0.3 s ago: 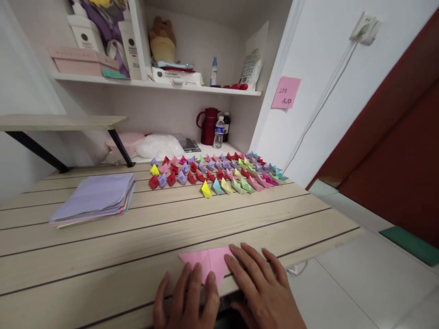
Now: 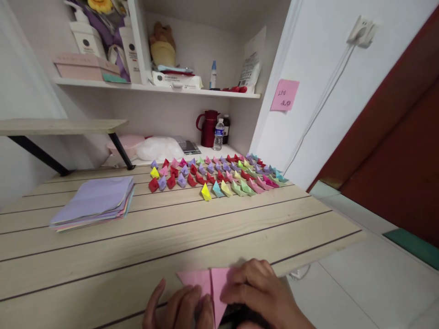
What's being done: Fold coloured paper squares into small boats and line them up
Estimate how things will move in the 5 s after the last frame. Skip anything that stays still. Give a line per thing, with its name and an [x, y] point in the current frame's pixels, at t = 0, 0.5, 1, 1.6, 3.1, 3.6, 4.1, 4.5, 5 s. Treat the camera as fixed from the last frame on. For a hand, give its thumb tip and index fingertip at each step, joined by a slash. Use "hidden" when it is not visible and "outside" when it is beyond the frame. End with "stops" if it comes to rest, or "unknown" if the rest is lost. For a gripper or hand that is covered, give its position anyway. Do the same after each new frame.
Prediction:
pink folded origami paper: [211, 287] [189, 223] [195, 211] [186, 204] stops
right hand: [238, 328]/[226, 301] [213, 171]/[190, 189] [190, 201]/[193, 202] [203, 185]/[193, 199] [195, 210]/[193, 180] [193, 215]/[192, 182] [193, 219]/[190, 182] [191, 217]/[189, 184] [193, 215]/[189, 186]

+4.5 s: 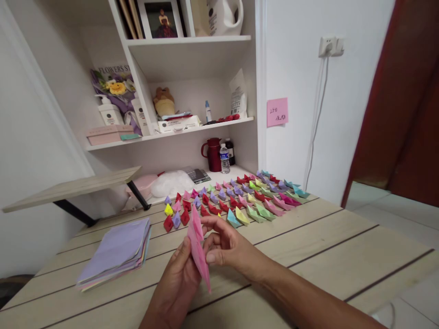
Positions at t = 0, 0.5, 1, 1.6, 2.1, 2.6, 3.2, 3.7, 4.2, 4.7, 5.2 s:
pink folded origami paper: [198, 246] [199, 245] [199, 245] [205, 246] [212, 250] [211, 251] [213, 252] [221, 264] [222, 278] [224, 294] [232, 304]
left hand: [193, 237]/[200, 221] [193, 235]/[203, 222] [193, 236]/[203, 222] [198, 238]/[208, 233] [206, 242]/[213, 254] [197, 241]/[200, 251] [203, 246]/[199, 259] [211, 260]/[206, 267] [206, 264]/[209, 257] [205, 285]/[214, 272] [209, 300]/[211, 282]
right hand: [205, 264]/[200, 224] [206, 262]/[200, 226] [207, 256]/[200, 226] [205, 257]/[202, 223] [209, 246]/[209, 231] [208, 245]/[211, 237] [205, 247]/[209, 237] [216, 261]/[214, 252] [218, 266]/[216, 259] [224, 279]/[214, 268] [231, 295]/[221, 293]

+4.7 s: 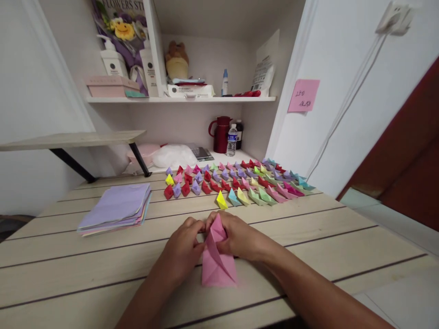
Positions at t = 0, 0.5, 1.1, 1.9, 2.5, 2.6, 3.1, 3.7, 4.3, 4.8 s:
pink folded origami paper: [217, 258] [225, 267] [223, 264] [232, 270] [238, 296] [241, 302] [239, 305] [239, 306] [240, 304] [241, 302]
left hand: [200, 248]/[210, 238] [203, 260]/[206, 247] [197, 248]/[204, 225] [199, 270]/[222, 253] [233, 325]/[238, 282] outside/[234, 286] [225, 310]/[233, 285] [225, 301]/[230, 287] [220, 319]/[235, 289] outside/[233, 310]
right hand: [219, 246]/[211, 235] [225, 260]/[216, 256] [231, 261]/[223, 252] [244, 271]/[233, 268] outside/[246, 290] outside/[252, 284] [257, 302]/[250, 297] [248, 293]/[247, 289] [244, 288]/[239, 268] outside/[233, 282]

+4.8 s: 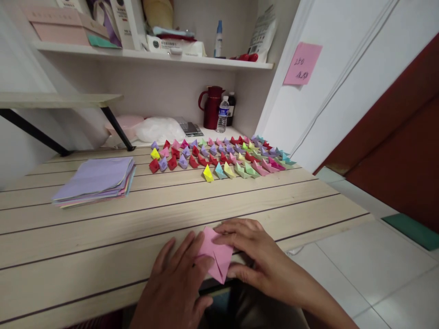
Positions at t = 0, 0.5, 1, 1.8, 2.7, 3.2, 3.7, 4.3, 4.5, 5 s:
pink folded origami paper: [217, 254] [216, 255] [216, 257] [217, 256] [210, 253] [232, 296] [226, 266] [217, 251] stops
left hand: [198, 282]/[211, 260] [202, 289]/[218, 259] [203, 283]/[215, 255] [190, 273]/[216, 248] [178, 283]/[191, 259] [201, 306]/[187, 257] [213, 261]/[207, 276] [194, 234]/[202, 224] [219, 279]/[217, 254] [203, 250]/[204, 257]
right hand: [225, 275]/[211, 239] [227, 294]/[211, 241] [220, 252]/[220, 248] [223, 238]/[213, 225] [238, 268]/[213, 248] [230, 297]/[229, 302] unknown

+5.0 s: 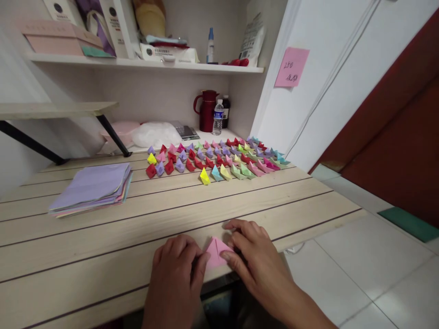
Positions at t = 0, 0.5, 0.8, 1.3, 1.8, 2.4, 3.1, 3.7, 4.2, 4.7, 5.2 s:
pink folded origami paper: [217, 253] [220, 244] [221, 247] [217, 267] [204, 216] [193, 190] [185, 186] [193, 184] [187, 189] stops
left hand: [202, 253]/[203, 261] [212, 272]/[219, 252] [207, 276]/[223, 252] [200, 288]/[216, 271] [205, 231]/[196, 248] [191, 183]/[189, 194] [185, 178]/[184, 186] [183, 177]/[181, 176] [180, 177]/[180, 171] [178, 175]/[180, 174] [190, 183]/[190, 185]
right hand: [226, 251]/[229, 254] [226, 248]/[217, 231] [228, 272]/[223, 233] [239, 274]/[223, 267] [203, 203]/[208, 204] [192, 176]/[196, 181] [187, 178]/[191, 186] [187, 175]/[187, 182] [183, 176]/[183, 191] [187, 174]/[188, 190] [186, 174]/[190, 187]

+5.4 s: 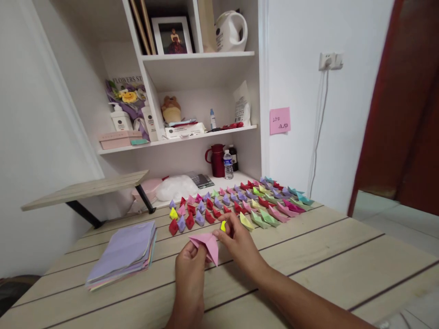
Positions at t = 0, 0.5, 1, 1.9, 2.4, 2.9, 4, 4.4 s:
left hand: [209, 239]/[209, 237] [196, 242]/[197, 240] [202, 239]/[202, 234] [214, 243]/[214, 238] [211, 242]/[211, 238] [209, 245]/[208, 240] [212, 243]/[211, 246] [218, 244]/[212, 249]
right hand: [216, 230]/[219, 224] [211, 248]/[218, 263] [212, 247]/[205, 239] [218, 241]/[214, 229] [214, 247]/[209, 242] [213, 251]/[212, 250] [221, 242]/[209, 233] [223, 241]/[210, 233]

